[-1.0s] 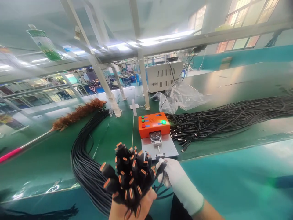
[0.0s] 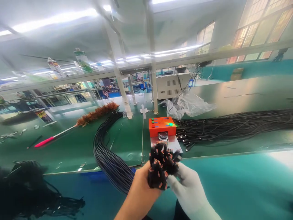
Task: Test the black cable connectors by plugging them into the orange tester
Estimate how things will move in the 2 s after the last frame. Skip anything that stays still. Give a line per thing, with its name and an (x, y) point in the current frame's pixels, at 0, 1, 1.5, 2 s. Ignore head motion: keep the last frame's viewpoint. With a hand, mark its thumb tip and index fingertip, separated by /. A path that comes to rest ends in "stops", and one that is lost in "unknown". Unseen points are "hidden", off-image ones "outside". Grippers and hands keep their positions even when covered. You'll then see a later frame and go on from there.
bundle of black cables with orange-tipped connectors: (160, 166) (129, 165) hidden hidden
left hand: (166, 179)/(167, 170) (155, 169)/(152, 172) unknown
right hand: (164, 168)/(160, 166) (167, 155)/(165, 161) (166, 153)/(164, 159) (173, 155)/(168, 152)

